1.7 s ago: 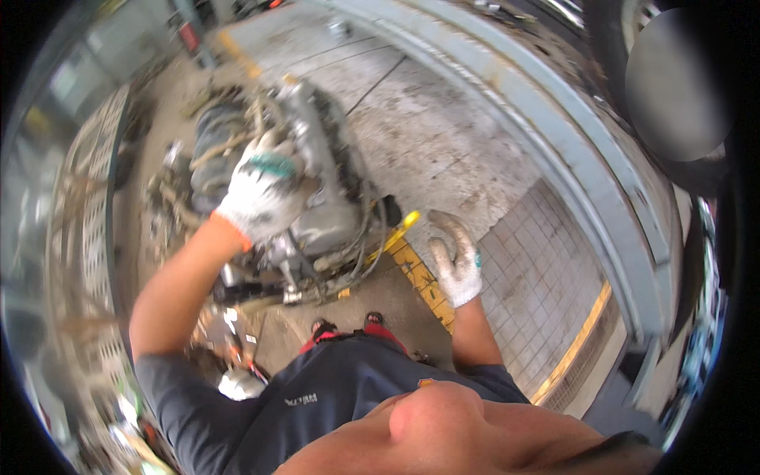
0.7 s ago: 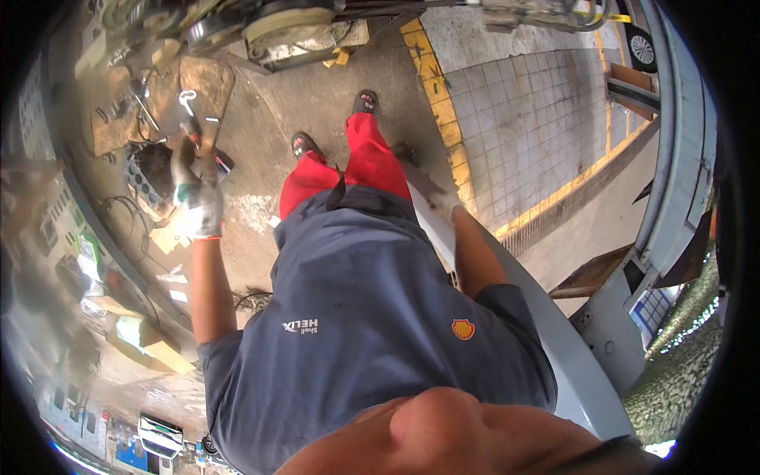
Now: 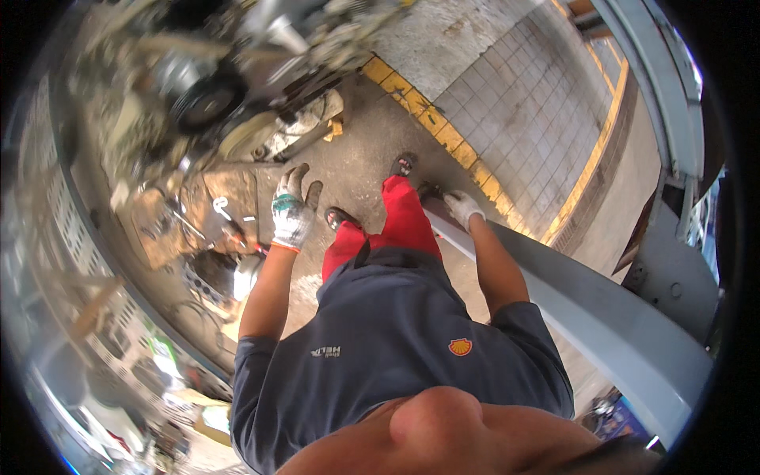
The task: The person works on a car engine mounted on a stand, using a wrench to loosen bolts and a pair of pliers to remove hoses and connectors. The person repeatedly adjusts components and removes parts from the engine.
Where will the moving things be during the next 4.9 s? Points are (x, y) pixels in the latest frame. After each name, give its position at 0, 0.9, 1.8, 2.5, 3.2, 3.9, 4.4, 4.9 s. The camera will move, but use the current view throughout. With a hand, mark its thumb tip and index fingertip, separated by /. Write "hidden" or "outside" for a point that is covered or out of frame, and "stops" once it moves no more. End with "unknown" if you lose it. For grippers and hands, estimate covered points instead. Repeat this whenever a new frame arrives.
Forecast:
silver slip-joint pliers: hidden hidden (436, 116) (557, 24) outside outside outside hidden
left hand: (315, 182)/(301, 165) (321, 94)/(305, 73) (334, 81)/(318, 69) (422, 160)/(424, 122) outside outside outside (135, 25)/(117, 4)
right hand: (444, 197)/(445, 196) (400, 117)/(404, 118) (430, 129)/(431, 117) (531, 71)/(530, 51) outside outside outside unknown

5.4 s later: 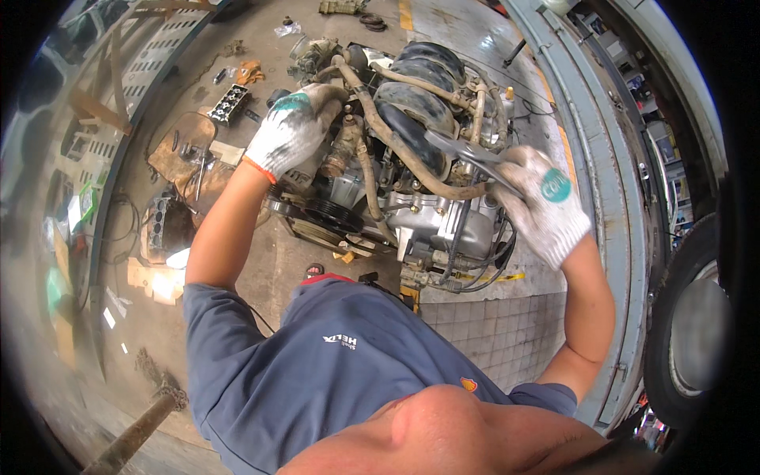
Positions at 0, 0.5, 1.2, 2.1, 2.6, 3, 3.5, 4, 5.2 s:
silver slip-joint pliers: (470, 153) (388, 62) (347, 76) (352, 84) (356, 85) (384, 48) (630, 197) hidden hidden
short thick rubber hose: hidden (343, 95) (342, 96) (348, 98) (354, 100) (347, 101) hidden hidden (335, 81)
left hand: (336, 104)/(339, 95) (350, 106)/(352, 98) (343, 114)/(357, 107) (346, 116)/(361, 111) (347, 119)/(360, 114) (342, 116)/(358, 107) (322, 95)/(331, 87) (339, 82)/(355, 70) (339, 99)/(360, 87)
right hand: (498, 190)/(493, 171) (403, 91)/(414, 82) (355, 92)/(381, 91) (364, 104)/(382, 93) (368, 107)/(384, 91) (387, 69)/(410, 61) (616, 222)/(629, 221) (637, 355)/(651, 352) (651, 267)/(659, 266)

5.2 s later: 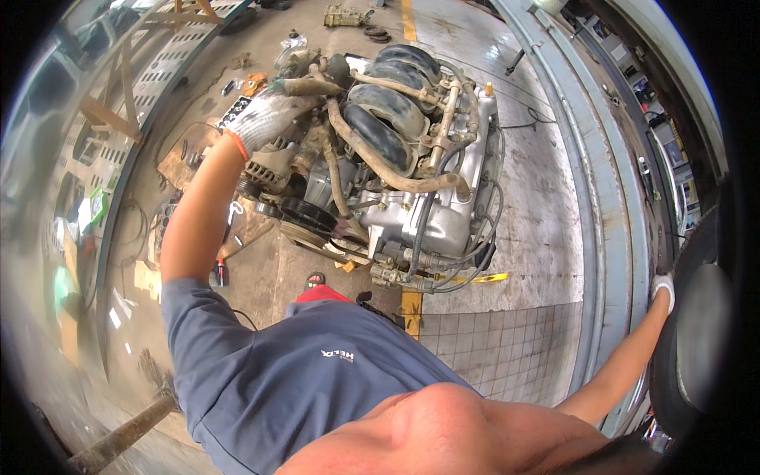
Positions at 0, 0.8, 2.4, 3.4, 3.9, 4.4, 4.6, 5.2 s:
black-handled ratchet wrench with long extension: hidden (709, 248) (271, 38) (276, 8) (285, 11) (264, 16) (267, 18) (250, 30)
short thick rubber hose: (308, 87) (333, 79) hidden hidden hidden hidden hidden hidden
left hand: (311, 103)/(332, 91) (331, 97)/(345, 99) (356, 115)/(382, 119) stops

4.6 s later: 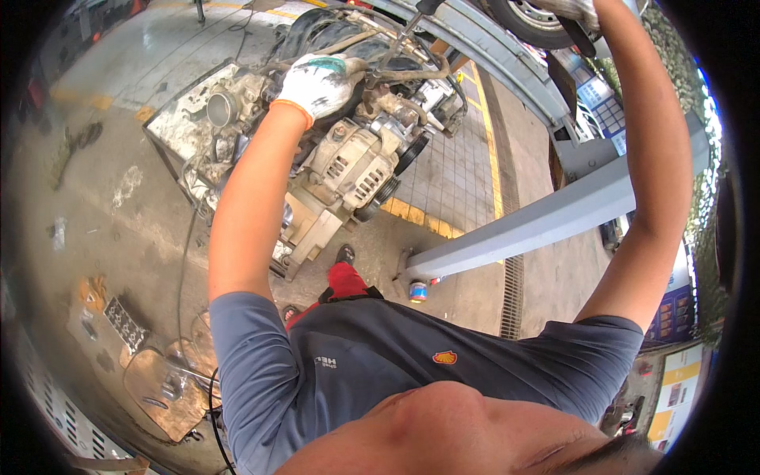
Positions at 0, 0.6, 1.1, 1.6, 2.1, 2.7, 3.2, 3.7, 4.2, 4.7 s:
black-handled ratchet wrench with long extension: (424, 9) (417, 23) (422, 17) (431, 12) (419, 13) (406, 25) (431, 45) (394, 133) (389, 140) (379, 147)
left hand: (359, 73)/(360, 64) (363, 74)/(364, 65) (360, 74)/(361, 66) (362, 75)/(361, 66) (358, 73)/(358, 65) (359, 74)/(361, 64) (357, 75)/(365, 64) (395, 94)/(390, 67) (394, 88)/(392, 68) (382, 89)/(395, 72)
right hand: outside outside outside outside outside outside outside (427, 96)/(414, 76) (412, 92)/(405, 69) (398, 95)/(400, 75)

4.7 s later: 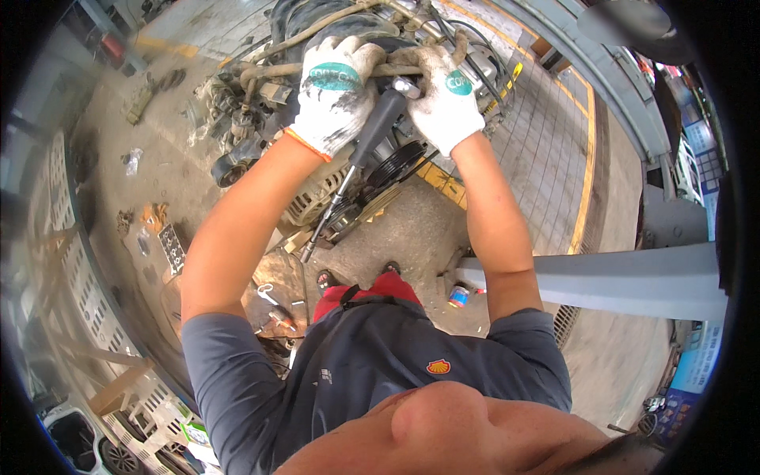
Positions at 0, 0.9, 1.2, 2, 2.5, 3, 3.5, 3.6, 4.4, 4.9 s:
black-handled ratchet wrench with long extension: (362, 152) (368, 160) (374, 160) (373, 144) (375, 147) (380, 151) (384, 150) (408, 138) (545, 118) (491, 9)
left hand: (368, 80)/(382, 57) (376, 87)/(382, 69) (384, 85)/(383, 35) (378, 86)/(376, 35) (391, 90)/(375, 32) (390, 93)/(380, 32) (381, 74)/(373, 31) (348, 62)/(354, 37) (340, 74)/(348, 53) (326, 75)/(345, 56)
right hand: (398, 86)/(402, 59) (423, 96)/(404, 61) (431, 89)/(408, 67) (413, 94)/(403, 71) (418, 89)/(408, 39) (414, 95)/(406, 43) (425, 91)/(412, 50) (452, 92)/(438, 53) (629, 146)/(622, 95) unknown

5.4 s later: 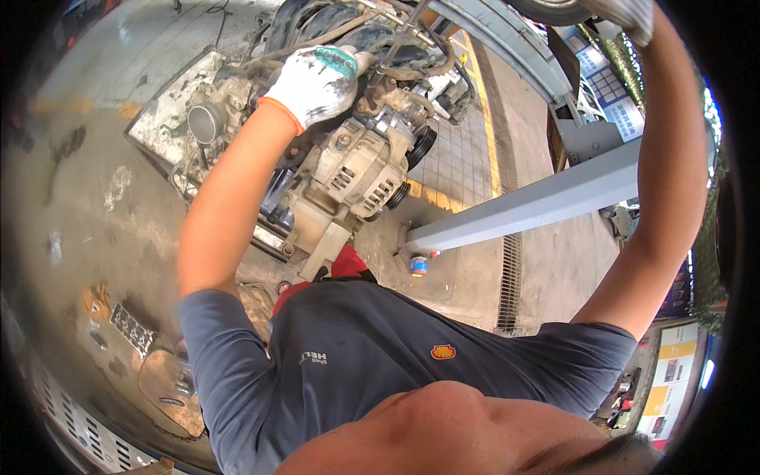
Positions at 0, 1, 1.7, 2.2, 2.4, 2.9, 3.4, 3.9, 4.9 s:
black-handled ratchet wrench with long extension: (416, 14) (430, 24) (432, 21) (431, 17) (433, 18) (427, 9) outside (462, 25) (478, 14)
left hand: (349, 75)/(364, 61) (359, 78)/(374, 65) (356, 79)/(370, 66) (357, 81)/(371, 62) (359, 80)/(372, 66) (362, 86)/(372, 62) (370, 87)/(372, 64) (364, 83)/(371, 65) (364, 83)/(371, 70)

